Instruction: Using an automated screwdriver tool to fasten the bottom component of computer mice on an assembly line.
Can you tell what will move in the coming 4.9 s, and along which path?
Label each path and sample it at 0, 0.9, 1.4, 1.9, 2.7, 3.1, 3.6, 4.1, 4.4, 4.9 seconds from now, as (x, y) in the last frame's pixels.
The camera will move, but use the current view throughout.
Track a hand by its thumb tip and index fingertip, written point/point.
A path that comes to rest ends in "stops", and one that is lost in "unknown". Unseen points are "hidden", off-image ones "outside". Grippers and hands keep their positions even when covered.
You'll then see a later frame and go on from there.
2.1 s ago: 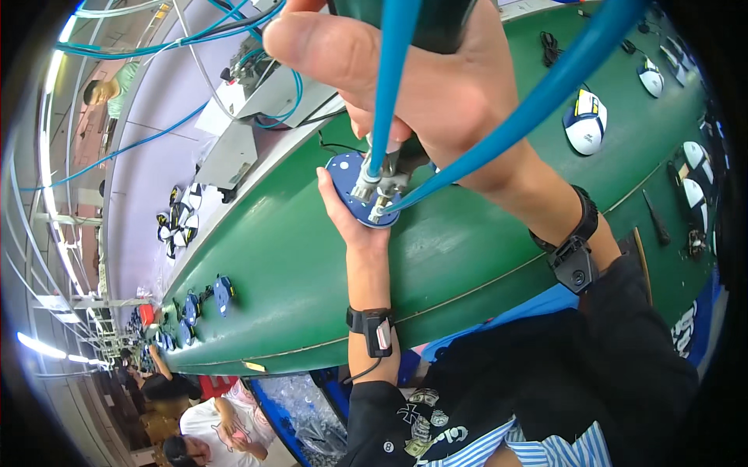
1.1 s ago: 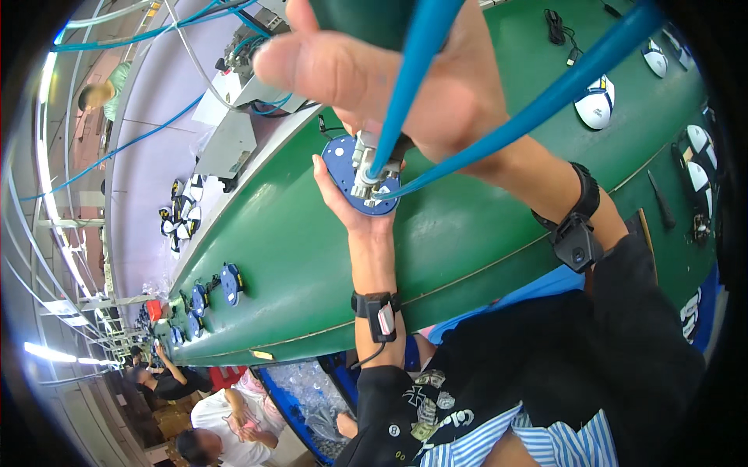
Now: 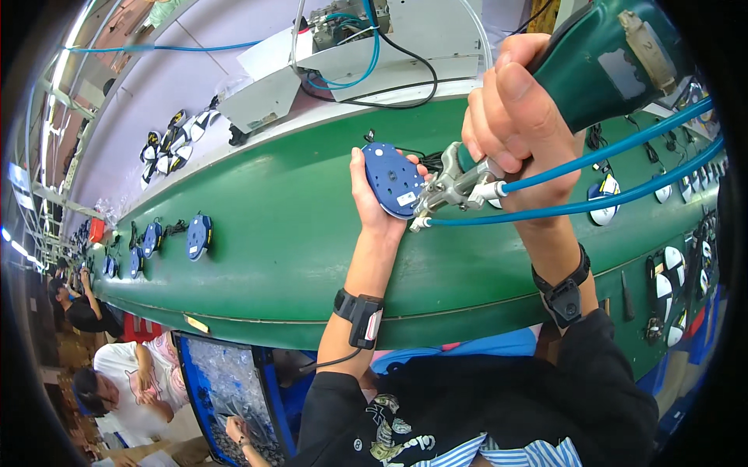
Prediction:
green pneumatic screwdriver: (543, 105) (540, 133) (520, 129) (607, 86) (583, 33) (571, 49) (580, 110) (568, 103) (556, 104) (564, 100)
blue and white wired mouse: (394, 180) (401, 183) (406, 181) (398, 172) (492, 191) stops
blue and white wired mouse: (199, 236) (199, 236) (199, 236) (199, 236) (312, 195) (399, 170) (432, 206) (427, 206) (421, 210) (423, 203)
left hand: (348, 151)/(394, 153) (374, 145)/(412, 150) (382, 143)/(420, 150) (387, 149)/(378, 150) (209, 217)/(197, 213) (375, 150)/(389, 147) (422, 165)/(454, 171) (411, 163)/(452, 176) (400, 165)/(444, 181) (389, 163)/(436, 176)
right hand: (511, 62)/(501, 60) (620, 66)/(597, 41) (590, 58)/(570, 45) (594, 55)/(574, 34) (610, 54)/(560, 8) (532, 51)/(498, 16) (626, 57)/(577, 29) (612, 48)/(569, 31) (569, 53)/(550, 65) (591, 48)/(565, 27)

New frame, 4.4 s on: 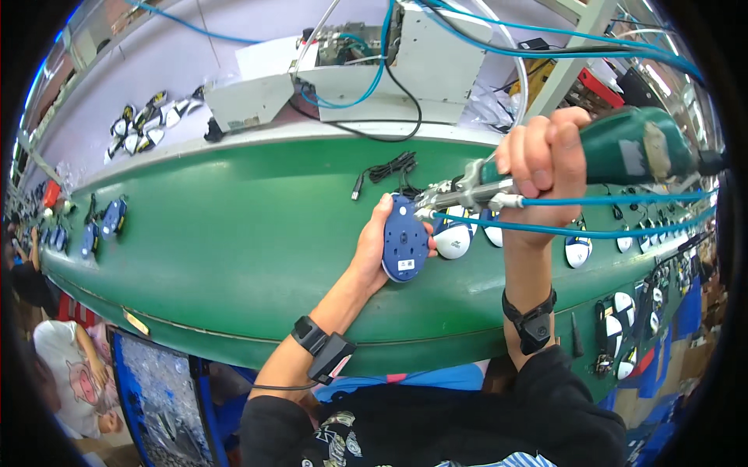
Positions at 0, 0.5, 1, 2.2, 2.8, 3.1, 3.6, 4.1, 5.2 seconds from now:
green pneumatic screwdriver: (555, 160) (562, 157) (555, 156) (558, 157) (537, 174) (534, 179) (554, 169) (544, 167) (614, 189)
blue and white wired mouse: (404, 238) (404, 233) (407, 236) (371, 217) (366, 215) (366, 217) (382, 224) (388, 228) (486, 254)
left hand: (381, 194)/(419, 216) (371, 190)/(411, 210) (378, 191)/(414, 216) (335, 179)/(377, 189) (329, 177)/(373, 187) (324, 177)/(372, 186) (359, 181)/(390, 196) (363, 185)/(401, 194) (369, 397)/(358, 391)
right hand: (575, 121)/(557, 128) (592, 120)/(576, 101) (566, 116)/(555, 122) (574, 124)/(560, 112) (541, 125)/(530, 123) (522, 135)/(518, 144) (593, 122)/(576, 102) (555, 114)/(536, 106) (625, 129)/(602, 125)

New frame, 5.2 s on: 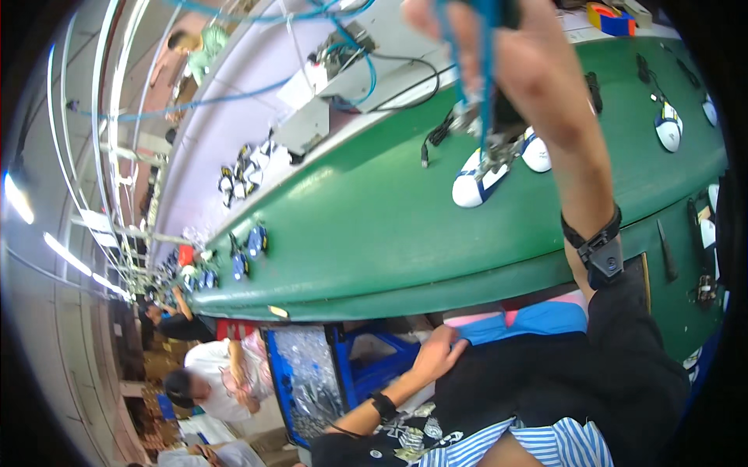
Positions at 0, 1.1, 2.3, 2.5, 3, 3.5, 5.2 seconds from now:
green pneumatic screwdriver: (497, 64) (448, 7) (481, 100) (481, 106) (466, 92) (451, 37) hidden
left hand: (464, 340)/(457, 335) (447, 324)/(442, 322) (464, 369)/(460, 378) (455, 368)/(439, 365) (454, 363)/(444, 360) (443, 368)/(432, 371) (269, 221)/(253, 221)
right hand: (423, 7)/(423, 21) (418, 20)/(419, 19) (404, 32)/(401, 46) (384, 25)/(401, 48) (380, 27)/(413, 48) (397, 44)/(402, 59) unknown

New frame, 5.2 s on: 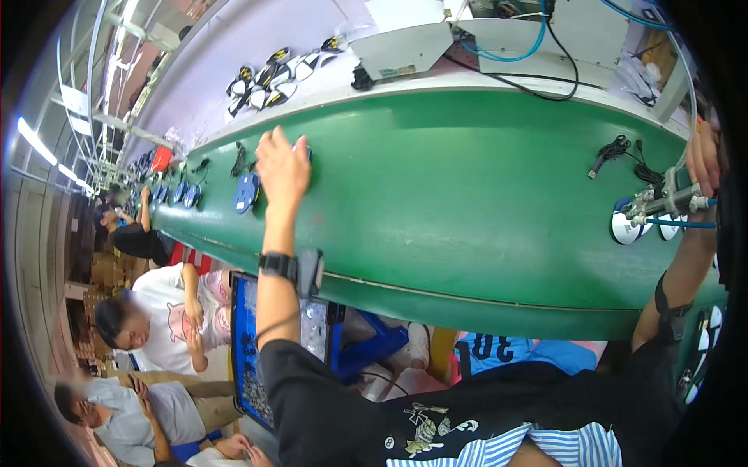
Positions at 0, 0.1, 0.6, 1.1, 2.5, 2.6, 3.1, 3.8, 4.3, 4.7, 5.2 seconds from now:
green pneumatic screwdriver: hidden (691, 174) hidden hidden (699, 166) (699, 166) (680, 175) (689, 165) hidden (707, 159) (700, 178)
blue and white wired mouse: (305, 154) (280, 172) (575, 171) (635, 206) (618, 207) (618, 207) (618, 211) (606, 211) (599, 214) (593, 214) (593, 217)
left hand: (310, 148)/(286, 140) (301, 161)/(283, 164) (565, 172)/(560, 156) (589, 178)/(602, 183) (563, 162)/(597, 192) unknown

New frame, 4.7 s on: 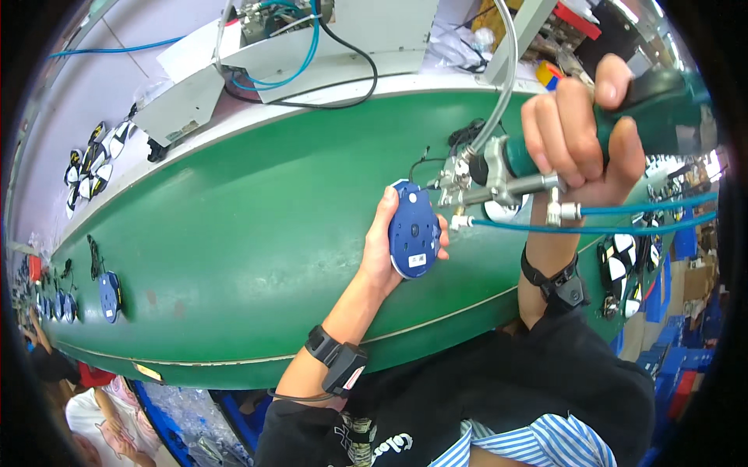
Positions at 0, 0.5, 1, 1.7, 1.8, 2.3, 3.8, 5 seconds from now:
green pneumatic screwdriver: (579, 140) (564, 172) (626, 202) (574, 187) (595, 198) (580, 229) (541, 195) (540, 237)
blue and white wired mouse: (413, 229) (415, 231) (412, 229) (413, 230) (398, 220) (393, 218) (380, 217) (371, 213)
left hand: (386, 188)/(431, 204) (392, 189)/(433, 204) (396, 192)/(426, 199) (397, 191)/(426, 199) (375, 184)/(406, 189) (367, 184)/(402, 189) (337, 184)/(396, 185) (326, 184)/(383, 180)
right hand: (640, 138)/(616, 103) (667, 189)/(640, 147) (718, 213)/(716, 183) (686, 191)/(674, 158) (697, 204)/(696, 186) (687, 222)/(679, 226) (655, 161)/(641, 204) (659, 206)/(640, 267)

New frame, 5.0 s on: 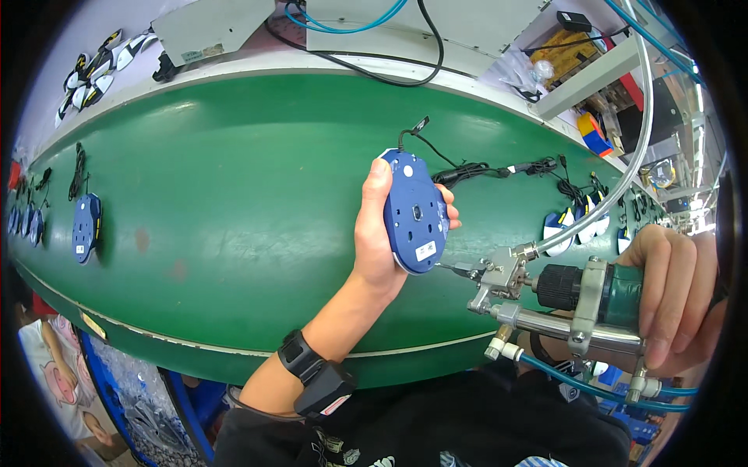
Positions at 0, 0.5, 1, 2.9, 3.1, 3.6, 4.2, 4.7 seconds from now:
green pneumatic screwdriver: (625, 298) (606, 301) hidden (625, 262) (619, 252) (634, 264) (624, 264) (648, 290)
blue and white wired mouse: (414, 211) (410, 216) (498, 228) stops
blue and white wired mouse: (86, 226) (86, 226) (86, 226) (424, 252) stops
left hand: (368, 161)/(431, 177) (366, 167)/(429, 181) (366, 149)/(318, 107) (414, 196)/(443, 222) (410, 192)/(439, 220) (404, 186)/(440, 223) (415, 190)/(441, 221) (399, 182)/(441, 219)

